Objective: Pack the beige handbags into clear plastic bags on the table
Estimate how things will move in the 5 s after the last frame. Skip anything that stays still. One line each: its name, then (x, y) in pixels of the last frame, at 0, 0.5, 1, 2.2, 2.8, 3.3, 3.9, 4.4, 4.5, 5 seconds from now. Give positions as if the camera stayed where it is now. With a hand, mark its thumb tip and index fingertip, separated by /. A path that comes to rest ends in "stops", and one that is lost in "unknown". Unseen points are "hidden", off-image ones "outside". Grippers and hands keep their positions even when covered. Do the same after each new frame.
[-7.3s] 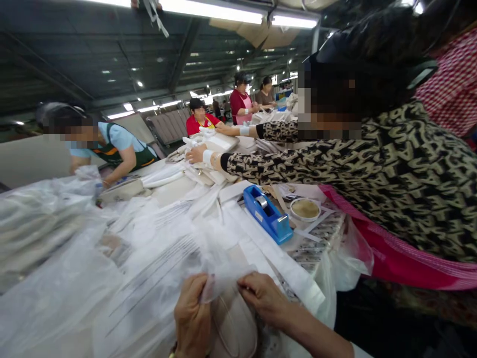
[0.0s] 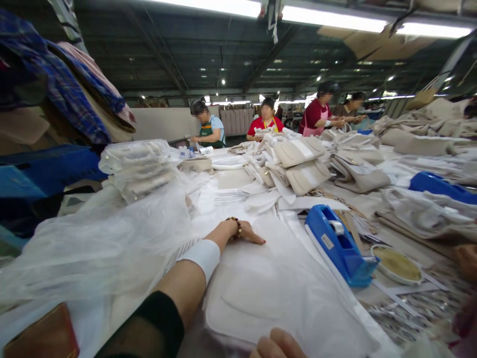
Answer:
beige handbag in clear plastic bag: (257, 288) (236, 266) (201, 229) (236, 234) (226, 237) (233, 236) (228, 240) (228, 247) stops

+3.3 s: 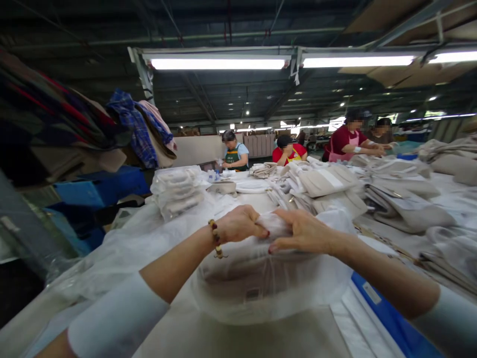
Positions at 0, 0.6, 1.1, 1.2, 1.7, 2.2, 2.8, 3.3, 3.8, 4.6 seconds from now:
beige handbag in clear plastic bag: (265, 271) (261, 274) (261, 282) (261, 284) (260, 282) (263, 283) (273, 279) (277, 268) (272, 269) (261, 276)
left hand: (267, 236)/(255, 238) (210, 214)/(202, 218) (208, 233)/(200, 232) (206, 227)/(200, 230) (221, 234)/(216, 226) (274, 250)/(265, 223) (276, 238)/(269, 244) (274, 237)/(262, 245) (272, 237)/(263, 244) (255, 243)/(254, 247)
right hand: (266, 239)/(278, 232) (267, 232)/(291, 234) (267, 237)/(291, 236) (269, 239)/(293, 238) (267, 240)/(293, 242) (266, 237)/(285, 245) (328, 225)/(334, 227) (349, 220)/(331, 204) (406, 183)/(404, 195) (276, 270)/(280, 250)

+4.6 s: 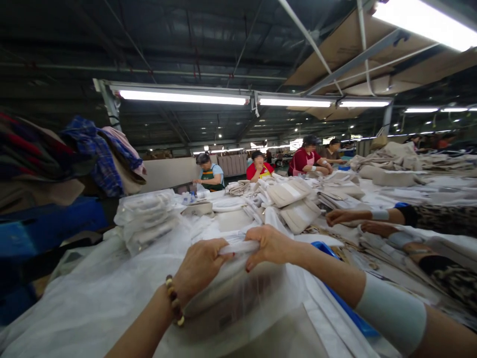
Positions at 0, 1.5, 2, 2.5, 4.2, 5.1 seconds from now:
beige handbag in clear plastic bag: (235, 283) (264, 335) (264, 339) (263, 334) (266, 327) (258, 320)
right hand: (247, 275)/(250, 256) outside outside outside unknown

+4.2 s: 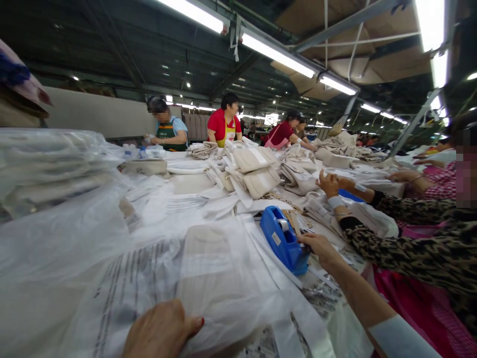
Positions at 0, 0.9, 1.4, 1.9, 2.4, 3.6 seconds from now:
beige handbag in clear plastic bag: (209, 283) (200, 281) (199, 277) (192, 285) (190, 291) (185, 289)
left hand: (191, 312)/(181, 335) (196, 324)/(184, 319) (190, 318)/(181, 326) unknown

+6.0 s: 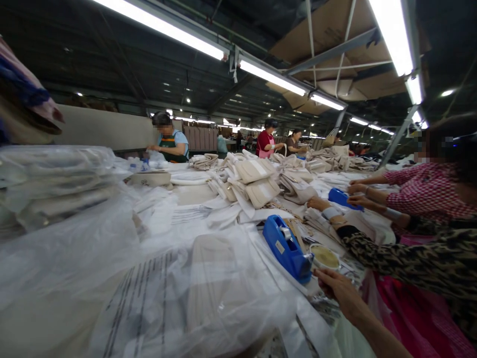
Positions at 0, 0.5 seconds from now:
right hand: (316, 271)/(316, 284) outside

